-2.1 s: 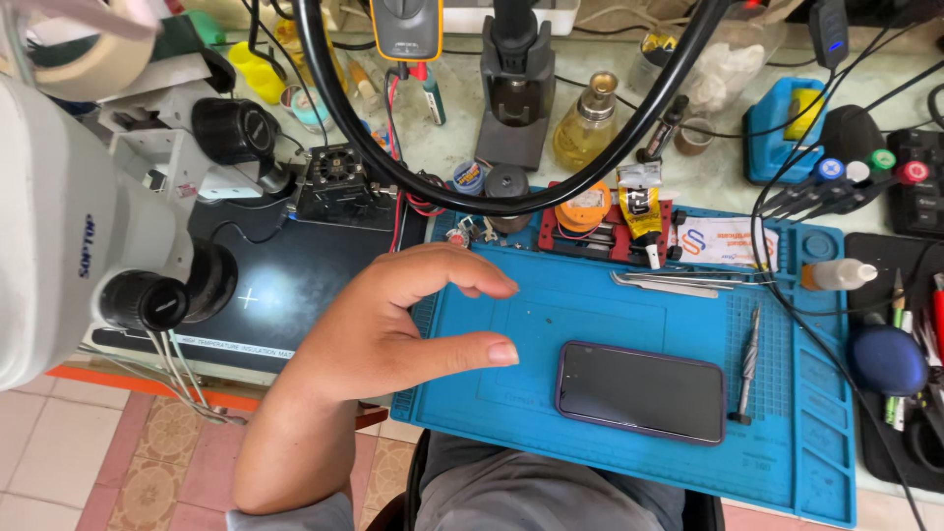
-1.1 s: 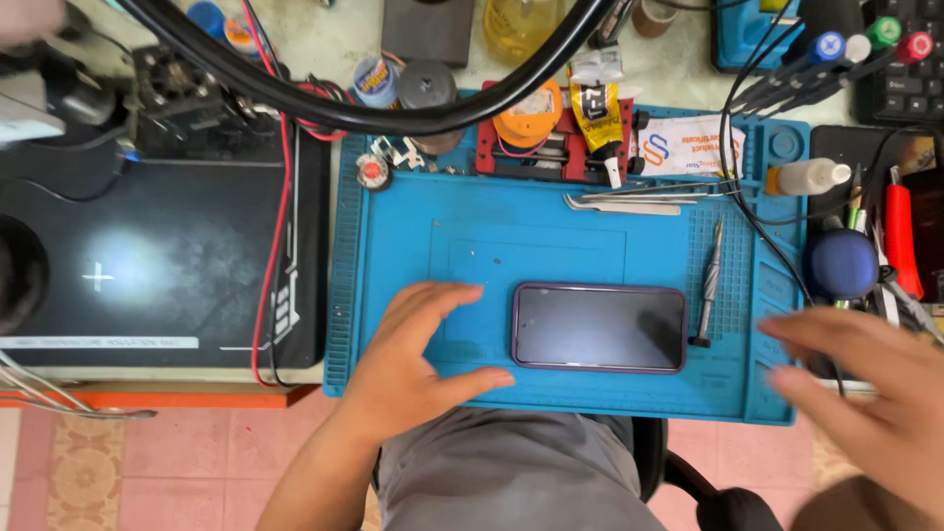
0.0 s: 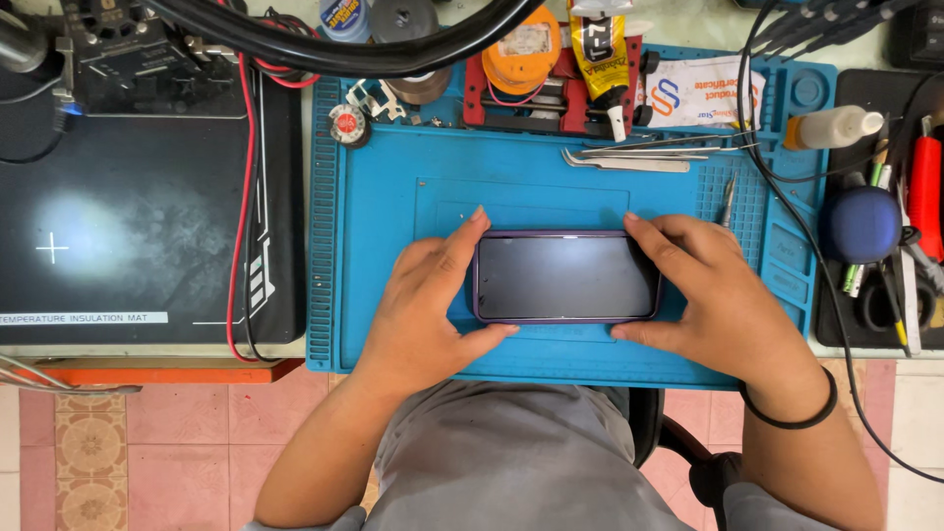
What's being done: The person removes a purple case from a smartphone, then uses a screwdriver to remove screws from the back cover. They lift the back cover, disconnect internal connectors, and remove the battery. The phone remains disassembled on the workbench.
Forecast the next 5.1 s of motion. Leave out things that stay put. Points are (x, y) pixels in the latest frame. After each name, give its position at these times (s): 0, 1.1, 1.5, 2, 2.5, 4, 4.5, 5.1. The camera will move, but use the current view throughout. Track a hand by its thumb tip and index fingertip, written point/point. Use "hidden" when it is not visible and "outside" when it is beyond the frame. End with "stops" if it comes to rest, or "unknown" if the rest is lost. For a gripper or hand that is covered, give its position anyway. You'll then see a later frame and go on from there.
smartphone: (566, 277) (554, 231) (532, 256) (538, 246) (531, 245) (539, 241) (532, 249) (535, 251)
purple phone case: (566, 277) (554, 231) (532, 256) (538, 246) (531, 245) (539, 241) (532, 249) (535, 251)
left hand: (507, 332)/(480, 215) (482, 264)/(455, 209) (523, 252)/(520, 209) (521, 244)/(508, 177) (481, 224)/(503, 187) (483, 222)/(502, 169) (494, 243)/(500, 173) (525, 260)/(499, 172)
right hand: (619, 340)/(628, 222) (619, 302)/(625, 251) (592, 317)/(604, 256) (578, 300)/(596, 246) (568, 307)/(592, 249) (585, 287)/(589, 229) (568, 299)/(583, 234) (560, 296)/(581, 232)

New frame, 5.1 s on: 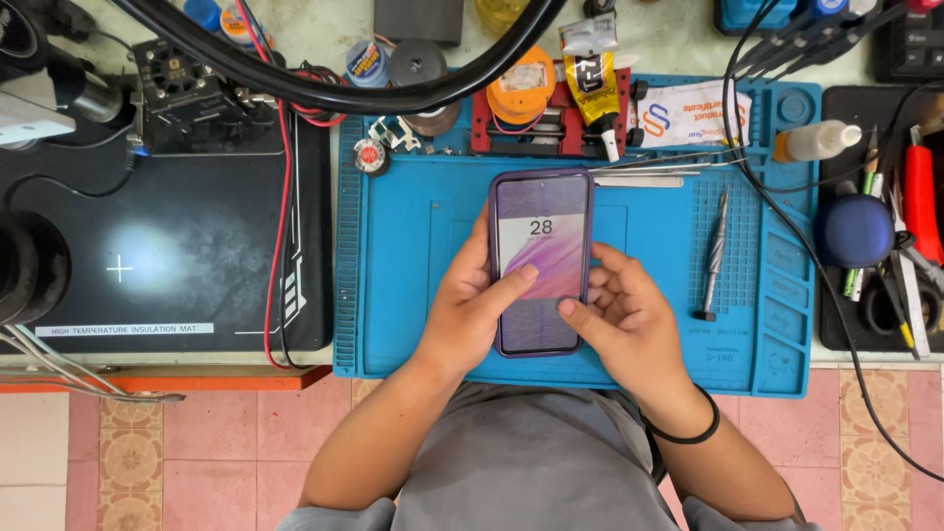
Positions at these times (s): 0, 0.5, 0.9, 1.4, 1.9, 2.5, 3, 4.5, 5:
left hand: (533, 272)/(507, 192) (526, 273)/(507, 194) (534, 285)/(504, 191) (490, 234)/(499, 199) (481, 230)/(504, 199) (475, 230)/(495, 198) (475, 231)/(501, 199) (534, 263)/(515, 202) (525, 257)/(537, 218)
right hand: (569, 307)/(586, 246) (577, 295)/(598, 237) (563, 319)/(596, 239) (549, 324)/(589, 250) (532, 354)/(540, 297) (573, 307)/(586, 260) (575, 315)/(587, 269) (573, 294)/(572, 255) (591, 266)/(584, 239)

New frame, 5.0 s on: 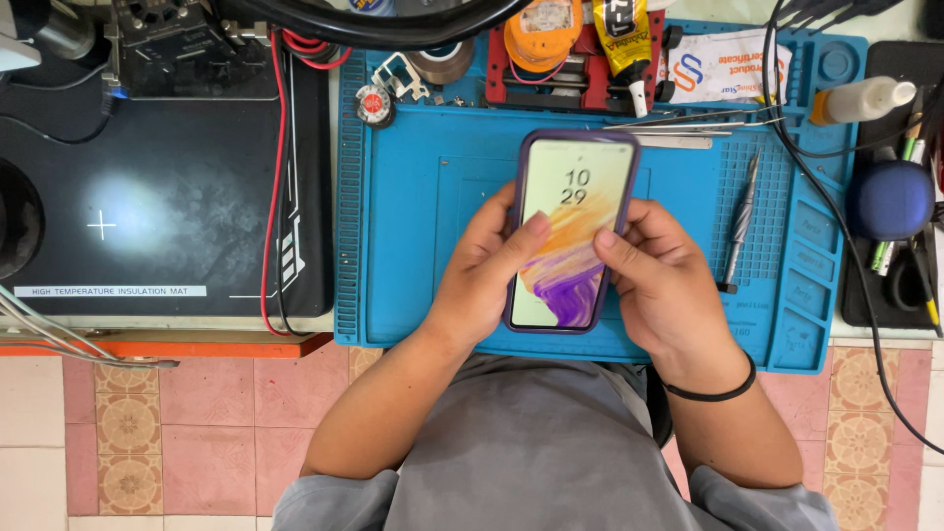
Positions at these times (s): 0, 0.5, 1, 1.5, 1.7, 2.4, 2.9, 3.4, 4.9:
smartphone: (569, 232) (584, 223) (575, 231) (558, 225) (554, 223) (551, 219) (549, 219) (550, 222) (565, 263)
purple phone case: (569, 232) (584, 223) (575, 231) (558, 225) (554, 223) (551, 219) (549, 219) (550, 222) (568, 257)
left hand: (538, 222)/(550, 181) (535, 220)/(560, 192) (553, 233)/(562, 218) (489, 194)/(541, 187) (485, 191)/(538, 185) (481, 192)/(536, 188) (479, 193)/(534, 190) (480, 195)/(531, 186) (563, 215)/(567, 186)
right hand: (606, 233)/(600, 205) (755, 191)/(600, 177) (618, 222)/(589, 200) (572, 259)/(589, 172) (569, 274)/(591, 175) (593, 308)/(599, 210) (575, 324)/(592, 208) (576, 317)/(595, 213) (672, 259)/(650, 239)

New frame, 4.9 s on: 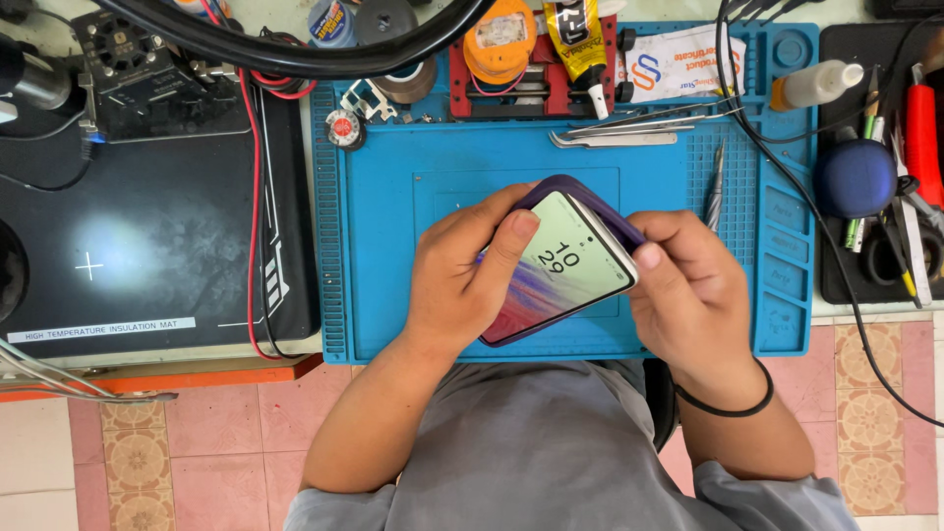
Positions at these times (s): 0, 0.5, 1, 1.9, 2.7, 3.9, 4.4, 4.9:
smartphone: (543, 265) (550, 282) (544, 272) (549, 288) (545, 285) (254, 363) (298, 346) (284, 315)
purple phone case: (546, 260) (554, 276) (545, 266) (557, 277) (630, 249) (346, 246) (353, 248) (350, 229)
white phone back cover: hidden hidden hidden hidden hidden (254, 363) (298, 346) (284, 315)
small red and white solder wick spool: (344, 128) (344, 128) (344, 128) (344, 128) (344, 128) (344, 128) (321, 107) (317, 109)
left hand: (534, 220)/(538, 190) (574, 260)/(560, 214) (524, 280)/(511, 221) (586, 349)/(569, 227) (576, 331)/(552, 228) (233, 412)/(256, 286) (280, 386)/(302, 270) (207, 341)/(291, 227)
right hand: (647, 254)/(625, 235) (643, 319)/(607, 208) (647, 288)/(614, 195) (648, 254)/(637, 232) (616, 260)/(603, 239) (359, 154)/(361, 127) (327, 123)/(340, 100) (429, 299)/(393, 253)

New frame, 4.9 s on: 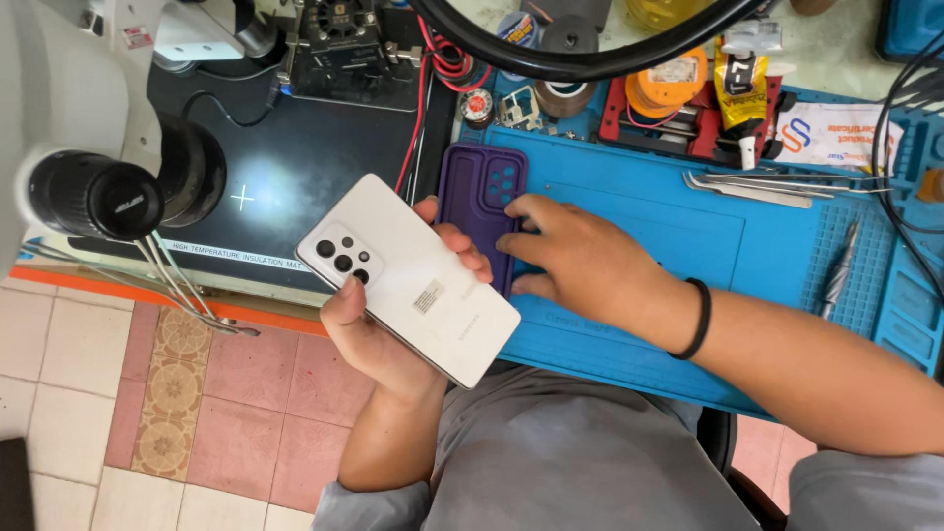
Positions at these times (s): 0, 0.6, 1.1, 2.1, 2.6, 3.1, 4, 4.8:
smartphone: (409, 280) (514, 246) (608, 248) (592, 249) (592, 251) (615, 251) (621, 259) (647, 235)
white phone back cover: (409, 280) (513, 245) (610, 246) (692, 242) (690, 246) (724, 234) (910, 242) (504, 214)
left hand: (348, 285)/(429, 205) (473, 235)/(539, 173) (564, 253)/(628, 230) (533, 239)/(611, 228) (532, 239)/(614, 235) (558, 230)/(650, 234) (578, 246)/(640, 241) (639, 295)/(651, 270)
right hand: (521, 302)/(499, 252) (578, 353)/(593, 241) (598, 367)/(649, 267) (730, 338)/(707, 296) (737, 332)/(723, 307) (787, 322)/(788, 306) (910, 346)/(911, 336) (555, 300)/(546, 267)

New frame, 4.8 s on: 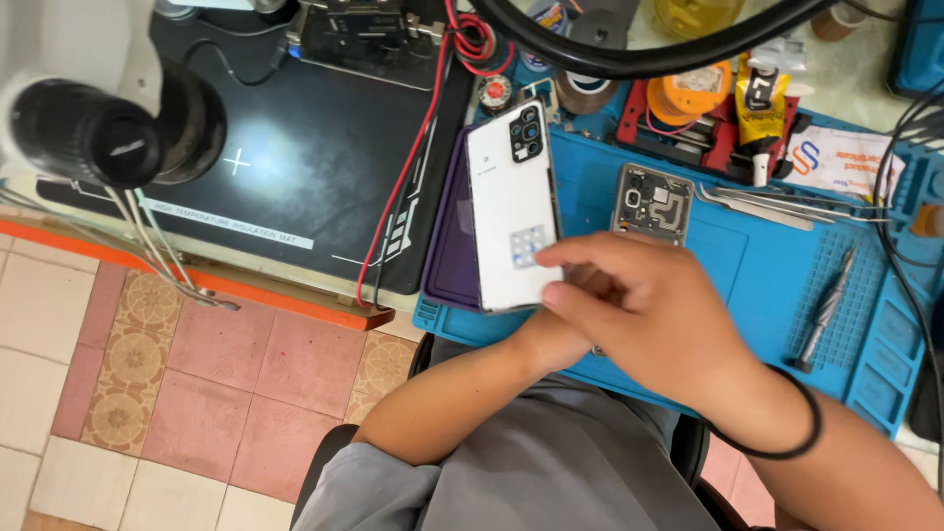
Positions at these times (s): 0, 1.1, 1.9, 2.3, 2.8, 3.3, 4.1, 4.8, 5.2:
smartphone: (646, 243) (635, 256) (677, 301) (683, 300) (696, 300) stops
white phone back cover: (513, 207) (481, 219) stops
precision screwdriver: (824, 308) (824, 308) (824, 308) (824, 308) (825, 303) (908, 325) (760, 260) (730, 255) hidden
left hand: (632, 302)/(645, 279) (601, 287)/(628, 243) (593, 343)/(599, 220) (597, 347)/(595, 223) (613, 339)/(602, 222) (605, 337)/(592, 225) (618, 339)/(606, 223) stops
right hand: (557, 299)/(550, 265) (595, 355)/(680, 263) (687, 366)/(685, 260) (700, 361)/(717, 263) (788, 348)/(829, 338) (852, 366)/(863, 340) (759, 269)/(778, 267) (733, 268)/(763, 266) (731, 289)/(730, 264)

